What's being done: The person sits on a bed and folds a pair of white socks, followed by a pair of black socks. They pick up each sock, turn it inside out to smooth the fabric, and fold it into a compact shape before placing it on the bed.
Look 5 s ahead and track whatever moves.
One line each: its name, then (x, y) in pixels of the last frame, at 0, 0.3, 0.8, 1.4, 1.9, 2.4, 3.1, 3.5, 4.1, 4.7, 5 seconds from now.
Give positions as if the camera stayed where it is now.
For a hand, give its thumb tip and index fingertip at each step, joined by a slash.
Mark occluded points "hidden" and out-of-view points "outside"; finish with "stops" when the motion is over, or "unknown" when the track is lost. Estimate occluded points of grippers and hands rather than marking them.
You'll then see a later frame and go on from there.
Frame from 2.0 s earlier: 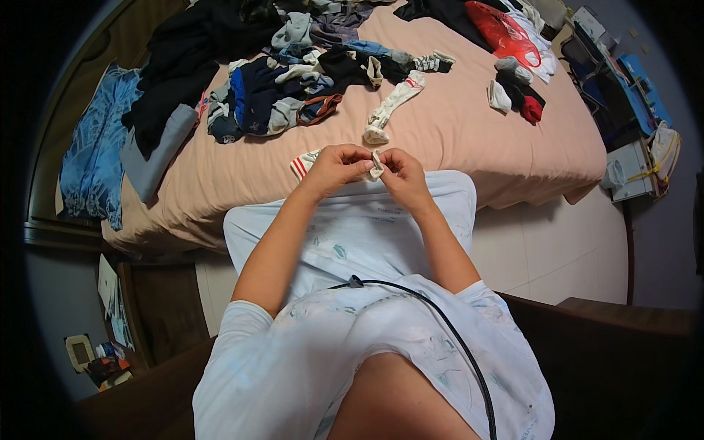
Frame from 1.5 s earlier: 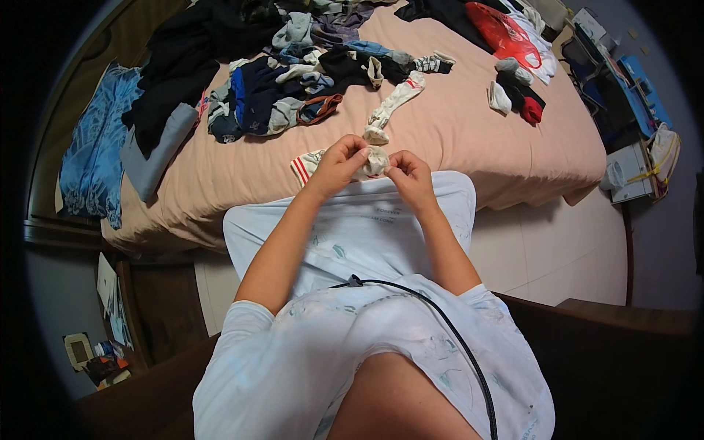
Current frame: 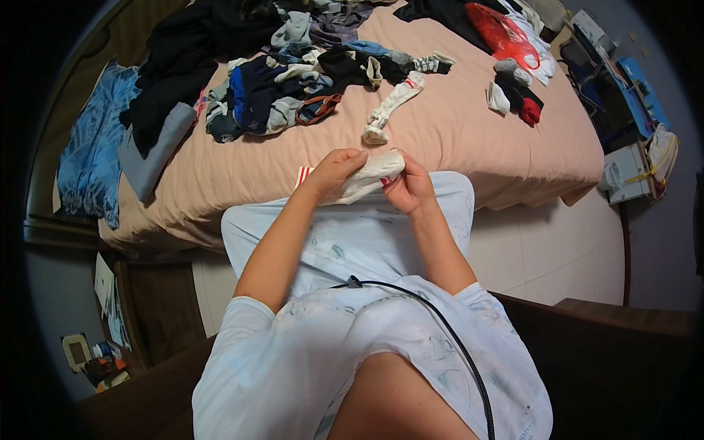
white sock with red stripes: (359, 181) (361, 185) (373, 178) (349, 142) (326, 146) (340, 143) (340, 146) (339, 144) (352, 146) (349, 142) (357, 141)
white sock with red stripes: (389, 106) (389, 106) (389, 106) (389, 106) (393, 101) (455, 104) stops
left hand: (369, 153)/(373, 166) (359, 179)/(356, 181) (360, 181)/(345, 177) (331, 131)/(325, 131) (361, 152)/(357, 142) (367, 161)/(374, 147) (383, 158)/(382, 152) (378, 160)/(380, 154) (342, 136)/(340, 132) (345, 126)/(335, 125) (345, 128)/(349, 123)
right hand: (398, 151)/(392, 152) (414, 144)/(409, 148) (435, 140)/(433, 134) (410, 133)/(411, 131) (387, 127)/(380, 120) (454, 114)/(454, 104) (405, 130)/(401, 135) (400, 133)/(401, 127) (378, 151)/(378, 141) (364, 128)/(367, 127) (379, 154)/(382, 149)

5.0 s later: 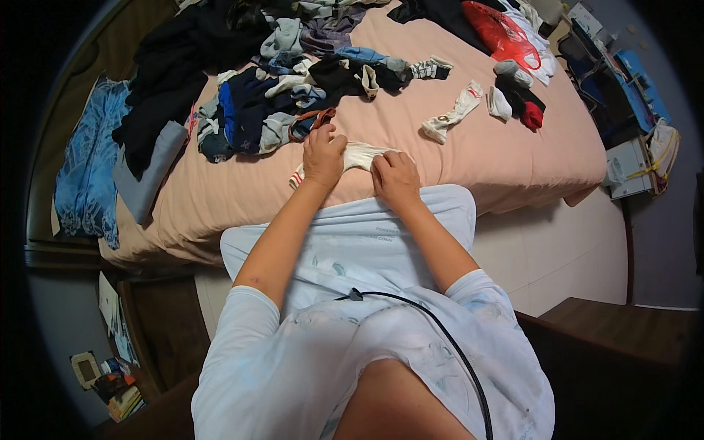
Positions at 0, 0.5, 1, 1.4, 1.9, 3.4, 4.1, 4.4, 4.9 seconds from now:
white sock with red stripes: (353, 156) (361, 156) (363, 163) (370, 165) (376, 163) (375, 165) (365, 170) stops
left hand: (340, 142)/(343, 137) (353, 162)/(354, 153) (361, 173)/(351, 169) (367, 160)/(367, 148) (377, 146)/(378, 147) (392, 132)/(393, 139) (387, 152)/(380, 156) (380, 146)/(376, 153) (373, 150)/(373, 149)
right hand: (376, 169)/(379, 164) (391, 169)/(393, 163) (390, 180)/(393, 173) (398, 164)/(402, 157) (400, 166)/(403, 161) (414, 151)/(414, 154) (421, 145)/(415, 149) (420, 147)/(412, 152) (421, 141)/(427, 140)

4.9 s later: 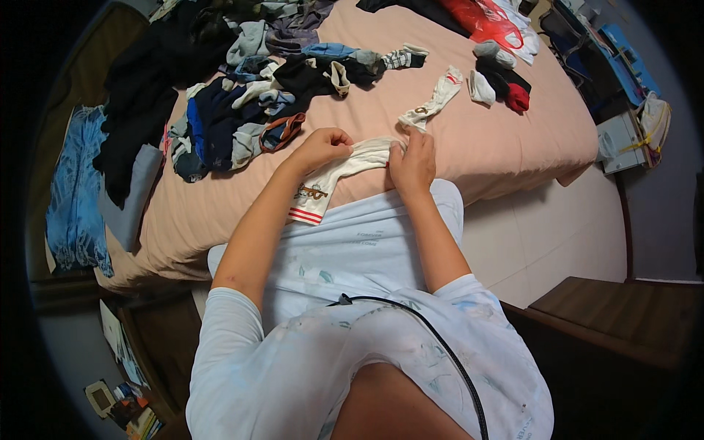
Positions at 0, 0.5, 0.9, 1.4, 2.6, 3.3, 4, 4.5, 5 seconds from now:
white sock with red stripes: (341, 168) (339, 163) (345, 166) (344, 170) (363, 155) (329, 155) (318, 151) (327, 157) (328, 155)
left hand: (351, 151)/(351, 149) (351, 141)/(350, 142) (343, 155)/(341, 151) (347, 157)/(341, 154) (322, 160)/(319, 145) (320, 170)/(298, 152) (324, 165)/(326, 156) (318, 149)/(315, 140) (315, 151)/(311, 145)
right hand: (400, 137)/(407, 135) (368, 158)/(372, 155) (370, 150)/(372, 146) (373, 147)/(374, 144) (320, 163)/(324, 140) (361, 146)/(373, 121) (340, 158)/(337, 150) (341, 140)/(341, 137) (345, 136)/(349, 135)

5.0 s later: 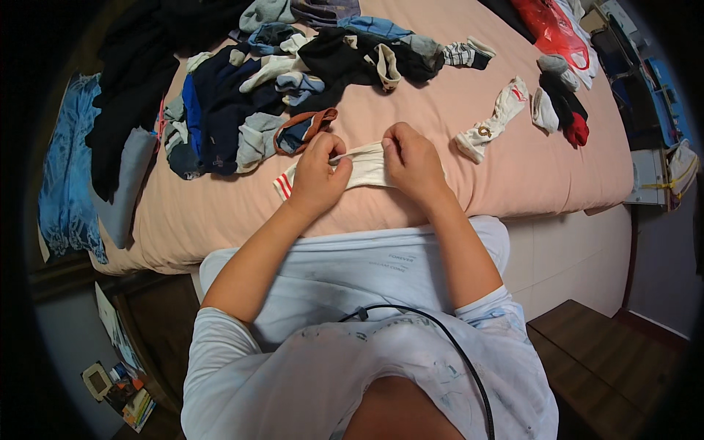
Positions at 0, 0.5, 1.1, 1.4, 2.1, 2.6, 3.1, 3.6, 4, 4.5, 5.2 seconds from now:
white sock with red stripes: (361, 166) (359, 170) (352, 163) (351, 160) (367, 158) (383, 164) (385, 161) (381, 174) stops
left hand: (345, 158)/(341, 151) (354, 149)/(351, 144) (341, 150)/(338, 146) (345, 136)/(341, 142) (371, 177)/(372, 165) (378, 187)/(377, 178) (377, 168)/(373, 159) (375, 174)/(382, 164) (368, 169)/(373, 161) (365, 166)/(372, 160) (369, 161)/(375, 157)
right hand: (385, 145)/(389, 143) (386, 149)/(385, 149) (386, 145)/(386, 142) (386, 144)/(388, 144) (388, 143)/(387, 136) (434, 160)/(438, 162) (433, 156)/(436, 142) (408, 194)/(413, 167) (414, 203)/(418, 197) (407, 206)/(413, 192) (426, 162)/(429, 163)

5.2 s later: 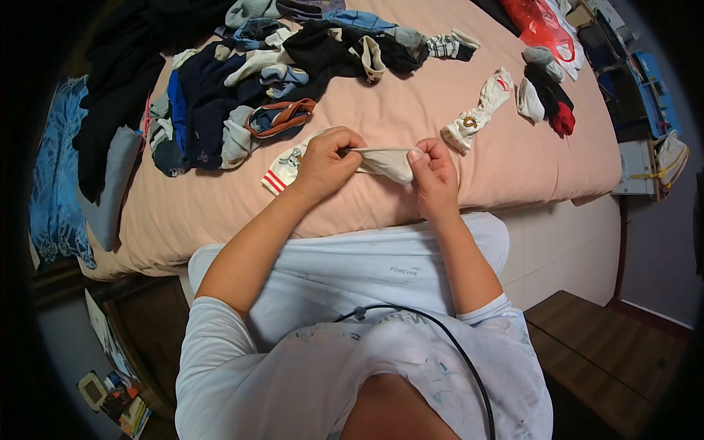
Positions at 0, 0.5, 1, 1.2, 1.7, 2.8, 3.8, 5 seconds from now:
white sock with red stripes: (366, 159) (353, 152) (354, 136) (361, 138) (334, 152) stops
white sock with red stripes: (482, 113) (482, 113) (482, 113) (482, 113) (487, 109) (340, 209) (363, 313) (350, 339)
left hand: (354, 153)/(360, 149) (339, 138)/(336, 122) (353, 159)/(358, 138) (350, 159)/(353, 130) (346, 163)/(342, 132) (362, 204)/(357, 167) (352, 273)/(365, 258) (324, 292)/(335, 275)
right hand: (412, 152)/(414, 152) (430, 132)/(433, 134) (364, 159)/(371, 132) (364, 157)/(384, 125) (469, 130)/(480, 115) (408, 181)/(398, 174) (372, 289)/(375, 278) (363, 313)/(366, 303)

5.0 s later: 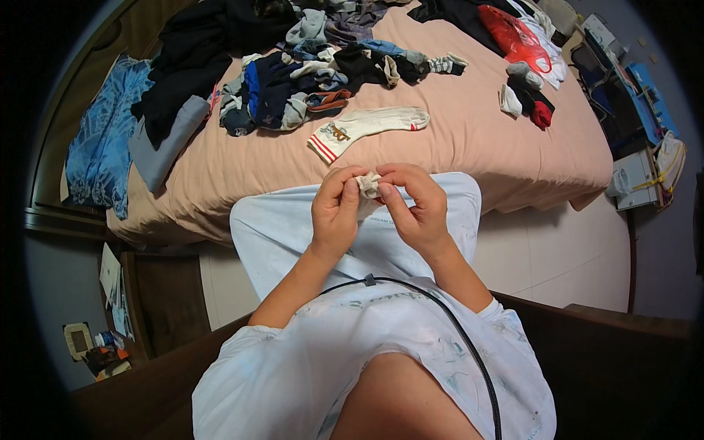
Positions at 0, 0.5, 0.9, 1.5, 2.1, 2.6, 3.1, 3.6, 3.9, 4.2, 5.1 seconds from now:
white sock with red stripes: (368, 194) (376, 200) (377, 202) (372, 207) (371, 201) (381, 208) (384, 212) (383, 216) (381, 214) (376, 213) (385, 222)
left hand: (352, 179)/(360, 170) (348, 178)/(359, 178) (370, 187)/(370, 185) (361, 186)/(366, 175) (344, 178)/(348, 172) (355, 187)/(363, 185) (371, 202)/(366, 191) (374, 205)/(372, 194) (374, 199)/(370, 191) (359, 191)/(362, 191) (363, 182)/(373, 184)
right hand: (378, 195)/(381, 183) (401, 176)/(393, 176) (392, 190)/(391, 186) (383, 199)/(378, 180) (396, 184)/(394, 180) (399, 187)/(399, 185) (397, 195)/(398, 188) (392, 206)/(390, 196) (398, 196)/(401, 191) (399, 190)/(398, 186) (403, 177)/(397, 183)

